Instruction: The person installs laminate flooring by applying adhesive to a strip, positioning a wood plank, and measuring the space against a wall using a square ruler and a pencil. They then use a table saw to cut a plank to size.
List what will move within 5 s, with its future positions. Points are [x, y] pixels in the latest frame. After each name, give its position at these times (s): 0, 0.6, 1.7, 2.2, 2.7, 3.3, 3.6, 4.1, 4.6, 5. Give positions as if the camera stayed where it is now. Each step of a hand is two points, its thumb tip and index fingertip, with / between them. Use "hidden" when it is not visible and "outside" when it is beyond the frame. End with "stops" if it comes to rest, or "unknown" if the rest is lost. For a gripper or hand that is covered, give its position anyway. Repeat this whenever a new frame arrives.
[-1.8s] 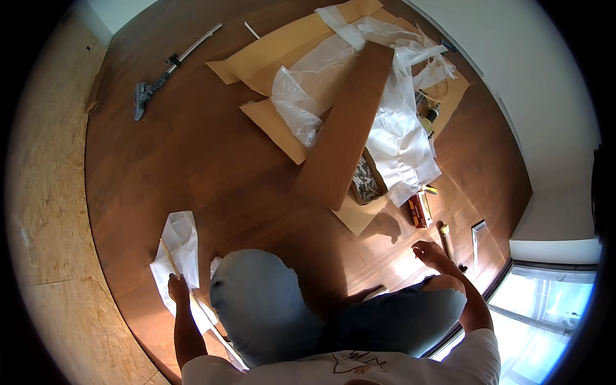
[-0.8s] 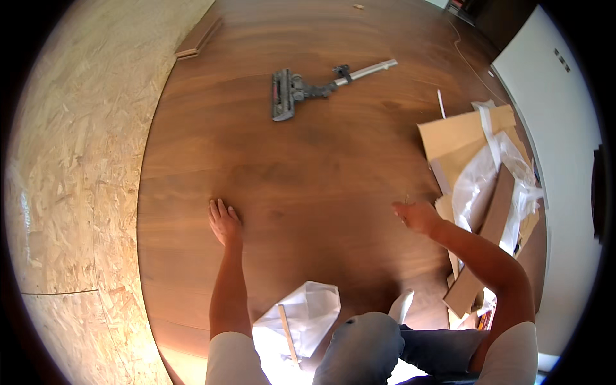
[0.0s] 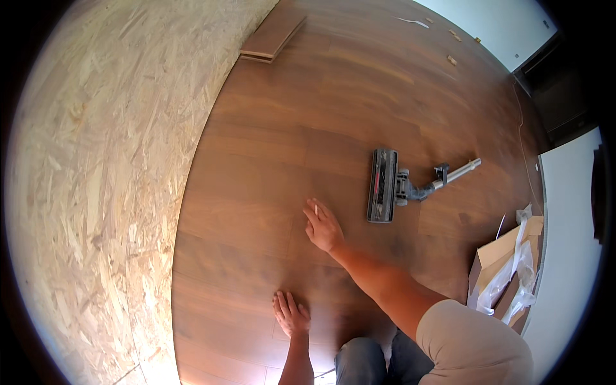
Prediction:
brown laminate plank: [274, 33] [274, 33] [285, 30] [380, 77] [492, 268] outside outside outside hidden hidden
pencil: [316, 209] [321, 231] hidden hidden [514, 314] [479, 380] outside hidden hidden hidden
left hand: [300, 305]/[287, 294] [269, 161]/[258, 151] [271, 168]/[262, 156] [267, 164]/[255, 154] [350, 214]/[352, 207] [421, 372]/[427, 359] outside/[473, 373] outside/[481, 379] outside/[489, 375] outside/[487, 381]
right hand: [310, 222]/[307, 209] [314, 234]/[306, 219] [305, 36]/[313, 46] [425, 112]/[428, 130] [497, 313]/[493, 318] [473, 383]/[468, 382] outside outside outside outside

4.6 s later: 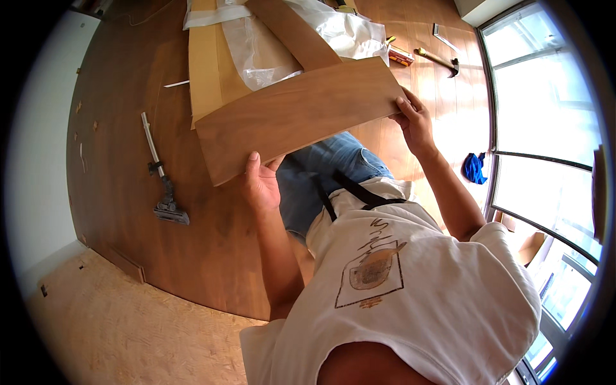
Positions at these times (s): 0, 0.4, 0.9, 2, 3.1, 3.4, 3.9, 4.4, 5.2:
brown laminate plank: [300, 112] [310, 115] [330, 114] [378, 120] [423, 144] [435, 135] [468, 154] [469, 125] [462, 99]
pencil: hidden hidden hidden hidden [479, 170] [473, 170] [492, 189] [493, 156] [484, 123]
left hand: [255, 154]/[249, 135] [254, 158]/[253, 139] [276, 178]/[279, 144] [345, 143]/[348, 124] [426, 123]/[416, 104] [449, 100]/[443, 98] [424, 70]/[417, 72] [433, 51]/[433, 46] [436, 41]/[440, 39]
right hand: [401, 97]/[394, 88] [371, 112]/[366, 103] [393, 145]/[390, 122] [463, 154]/[456, 150] [467, 172]/[467, 165] [466, 166]/[459, 171] [484, 178]/[480, 186] [483, 145]/[482, 153] [476, 112]/[476, 120]

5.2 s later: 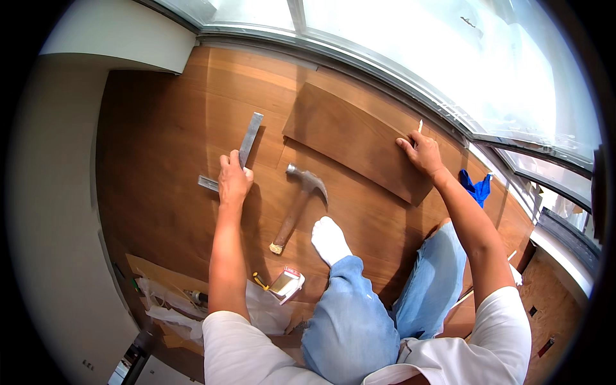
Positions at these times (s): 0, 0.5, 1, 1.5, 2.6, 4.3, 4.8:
brown laminate plank: [361, 140] [358, 156] stops
metal try square: [243, 154] [290, 105] [298, 99] [299, 98] [185, 71] [188, 65] [187, 65]
pencil: [420, 129] [415, 132] [428, 139] [431, 143] [434, 144] stops
left hand: [244, 170]/[237, 155] [290, 117]/[283, 100] [296, 116]/[291, 98] [297, 115]/[292, 98] [185, 82]/[184, 69] [190, 71]/[185, 66] [189, 71]/[184, 66]
right hand: [398, 142]/[408, 142] [399, 148]/[407, 144] [408, 147]/[414, 140] [408, 150]/[414, 142] [414, 148]/[417, 142] [419, 151]/[420, 146] unknown

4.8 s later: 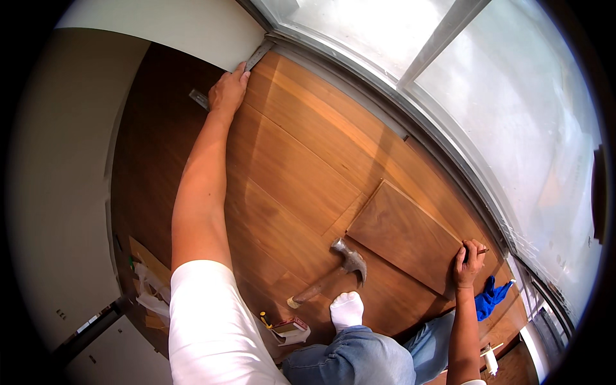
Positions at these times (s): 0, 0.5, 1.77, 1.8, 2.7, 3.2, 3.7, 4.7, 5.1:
metal try square: [247, 67] [248, 68] [247, 69] [247, 69] [247, 68] [247, 68] [250, 68] [304, 258] [316, 251]
pencil: [482, 252] [482, 251] [482, 252] [482, 252] [482, 249] [481, 249] [481, 248] [368, 248] [369, 238]

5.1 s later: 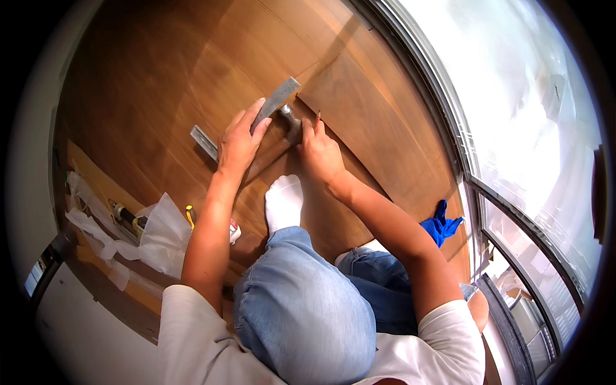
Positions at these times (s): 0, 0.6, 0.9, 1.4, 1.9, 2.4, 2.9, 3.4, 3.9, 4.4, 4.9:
metal try square: [262, 115] [274, 115] [277, 119] [280, 122] [281, 122] [282, 122] [282, 122] [283, 121] [283, 121] [300, 139] [385, 220]
pencil: [319, 119] [336, 144] [347, 149] [346, 141] [344, 140] [340, 136] [321, 106] [317, 96] [336, 108] [357, 120] [396, 225]
claw hammer with wooden handle: [273, 152] [284, 185] [290, 187] [289, 178] [287, 174] [287, 170] [304, 169] stops
left hand: [270, 119]/[263, 100] [276, 123]/[275, 103] [279, 128]/[278, 107] [281, 131]/[280, 111] [283, 131]/[282, 110] [284, 130]/[282, 110] [282, 130]/[282, 109] [283, 130]/[281, 110] [284, 130]/[282, 111] [305, 146]/[296, 131] [391, 215]/[380, 212]
right hand: [302, 146]/[308, 121] [319, 171]/[320, 144] [326, 176]/[329, 147] [324, 169]/[328, 139] [322, 167]/[326, 137] [320, 164]/[323, 137] [327, 116]/[317, 92] [316, 103]/[317, 94] [316, 101]/[316, 94] [359, 141]/[350, 126] [369, 226]/[390, 219]

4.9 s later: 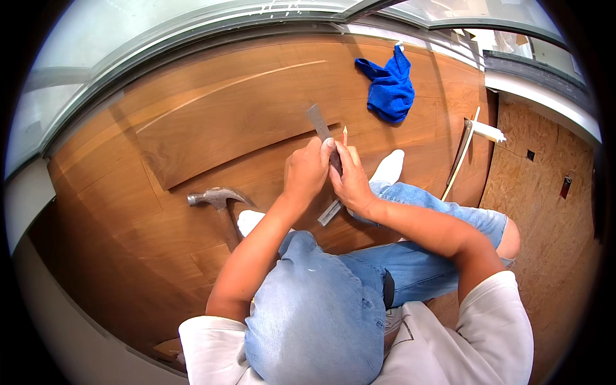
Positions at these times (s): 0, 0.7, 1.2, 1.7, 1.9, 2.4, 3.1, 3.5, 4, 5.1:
brown laminate plank: [231, 117] [231, 117] [231, 117] [231, 117] [231, 117] [231, 117] [231, 117] [231, 117] [220, 126] [90, 168]
metal try square: [330, 149] [348, 155] [346, 153] [346, 155] [346, 154] [345, 155] [345, 155] [329, 140] [368, 93] [367, 123]
pencil: [346, 137] [354, 155] [355, 152] [371, 133] [354, 114] [346, 113] [359, 116] [344, 133] [383, 80] [267, 119]
left hand: [325, 142]/[317, 150] [336, 133]/[339, 134] [335, 130]/[338, 132] [335, 130]/[339, 132] [335, 129]/[340, 132] [336, 129]/[340, 130] [335, 130]/[340, 132] [305, 132]/[308, 132] [266, 146]/[263, 86] [85, 274]/[65, 190]
right hand: [328, 168]/[333, 141] [331, 174]/[347, 150] [333, 173]/[347, 149] [352, 143]/[362, 125] [350, 113]/[344, 113] [341, 109]/[338, 113] [354, 113]/[352, 113] [338, 157]/[339, 138] [379, 101]/[375, 85] [272, 167]/[251, 134]

